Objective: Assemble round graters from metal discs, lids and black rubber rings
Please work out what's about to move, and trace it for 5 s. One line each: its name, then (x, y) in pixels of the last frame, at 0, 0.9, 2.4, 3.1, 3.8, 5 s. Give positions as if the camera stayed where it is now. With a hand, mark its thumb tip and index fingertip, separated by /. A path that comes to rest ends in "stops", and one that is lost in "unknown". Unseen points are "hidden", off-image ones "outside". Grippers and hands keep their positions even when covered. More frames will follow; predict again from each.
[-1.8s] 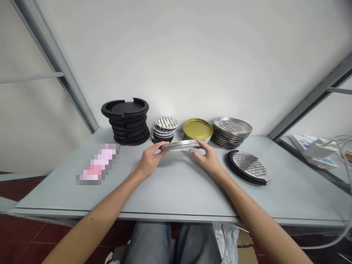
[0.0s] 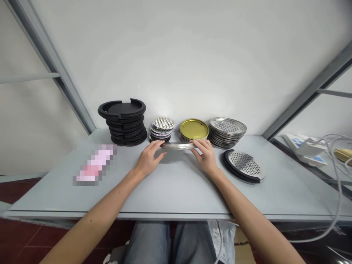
perforated metal grater disc: (179, 146) (179, 149) (178, 151) (177, 152) (177, 153) (175, 159)
left hand: (164, 152)/(166, 141) (162, 152)/(169, 144) (164, 152)/(169, 145) (166, 158)/(171, 150) (170, 159)/(169, 147) (171, 176)/(169, 150)
right hand: (191, 148)/(189, 142) (188, 152)/(186, 143) (186, 154)/(183, 148) (184, 161)/(183, 147) (181, 164)/(179, 153) (179, 177)/(176, 152)

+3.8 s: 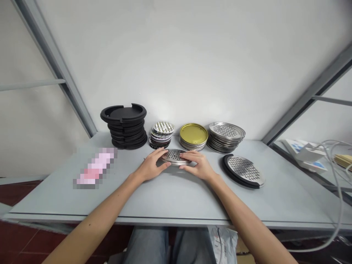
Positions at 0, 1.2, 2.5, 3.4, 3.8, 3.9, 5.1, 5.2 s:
perforated metal grater disc: (176, 157) (174, 163) (183, 165) stops
black rubber ring base: (123, 114) (123, 114) (123, 114) (123, 114) (125, 112) (125, 112) (137, 114) (140, 112)
left hand: (169, 163)/(168, 151) (171, 180)/(168, 154) (171, 167)/(171, 154) (138, 121)/(136, 112) (135, 121)/(136, 116) (136, 120)/(136, 115) (138, 122)/(141, 118) (139, 125)/(143, 120)
right hand: (180, 168)/(179, 157) (178, 182)/(176, 156) (180, 173)/(181, 152) (179, 179)/(178, 156) stops

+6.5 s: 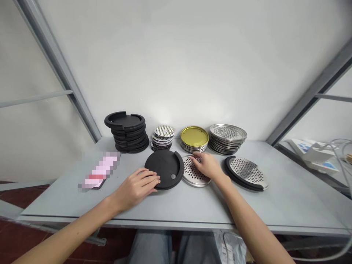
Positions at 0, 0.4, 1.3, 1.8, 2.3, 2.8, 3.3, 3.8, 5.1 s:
perforated metal grater disc: (196, 170) (194, 169) (196, 169) (196, 169) (195, 170) (198, 172) (187, 170) (186, 169) (176, 170)
black rubber ring base: (164, 169) (158, 174) (164, 172) (165, 168) (163, 171) (166, 172) (167, 175) stops
left hand: (155, 188)/(162, 184) (147, 189)/(156, 184) (160, 179)/(166, 178) (154, 169)/(165, 170) (152, 168)/(162, 172) (154, 168)/(167, 167) (163, 165)/(169, 165) (167, 175)/(174, 165) (168, 189)/(170, 161)
right hand: (191, 157)/(192, 156) (190, 158)/(187, 156) (193, 155)/(191, 156) (184, 169)/(182, 158) (180, 168)/(180, 160) (183, 168)/(183, 164) (172, 166)/(170, 158) (182, 152)/(178, 152) (178, 159)/(177, 154)

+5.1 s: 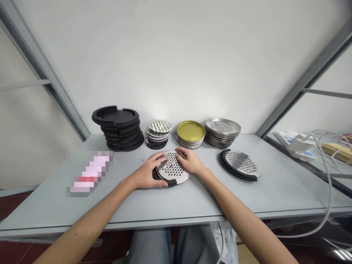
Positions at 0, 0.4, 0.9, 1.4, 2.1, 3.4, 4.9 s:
perforated metal grater disc: (174, 166) (174, 166) (171, 168) (170, 164) (171, 164) (169, 163) (170, 152)
black rubber ring base: (167, 171) (165, 169) (166, 170) (169, 166) (169, 166) (168, 166) (168, 155)
left hand: (167, 186)/(168, 158) (159, 185)/(161, 152) (162, 185)/(162, 151) (159, 180)/(159, 150) (158, 179)/(158, 151) (158, 180)/(157, 151) (156, 160)/(158, 150)
right hand: (176, 155)/(174, 150) (180, 150)/(178, 148) (176, 155)/(174, 151) (177, 169)/(174, 148) (181, 179)/(176, 149) (179, 178)/(175, 148) (179, 157)/(178, 148)

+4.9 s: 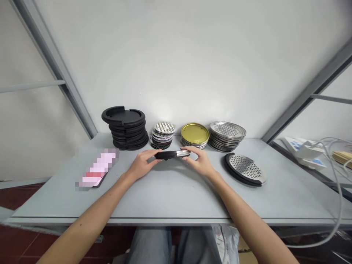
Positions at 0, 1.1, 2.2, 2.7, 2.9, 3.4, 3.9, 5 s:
perforated metal grater disc: (174, 153) (174, 145) (250, 163) (246, 161) stops
black rubber ring base: (172, 155) (172, 151) (251, 166) (247, 164) stops
left hand: (160, 160)/(162, 151) (156, 152)/(156, 145) (160, 160)/(164, 158) (159, 160)/(163, 156) (159, 161)/(162, 157) (160, 162)/(163, 159) (160, 163)/(163, 160) (158, 158)/(163, 155)
right hand: (183, 158)/(182, 149) (183, 157)/(181, 144) (248, 171)/(242, 160) (237, 170)/(233, 159) (235, 170)/(234, 157) (232, 170)/(232, 157) (231, 171)/(231, 158) (180, 161)/(177, 155)

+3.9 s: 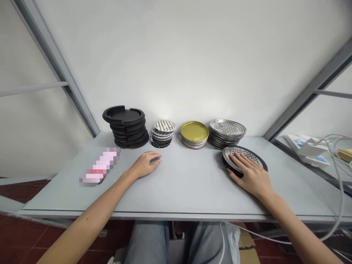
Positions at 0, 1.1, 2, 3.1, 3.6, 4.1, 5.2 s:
gold metal lid: (195, 131) (195, 131) (195, 131) (194, 131) (179, 142) (177, 162) (177, 161)
left hand: (160, 161)/(163, 158) (158, 156)/(162, 153) (170, 161)/(172, 156) (170, 162)/(171, 158) (171, 156)/(168, 139) (174, 176)/(175, 170) (169, 170)/(172, 157)
right hand: (230, 169)/(230, 156) (179, 159)/(177, 153) (179, 160)/(177, 155) (196, 140)/(194, 139) (187, 150)/(184, 148) (184, 151)/(182, 153) (174, 134)/(171, 126)

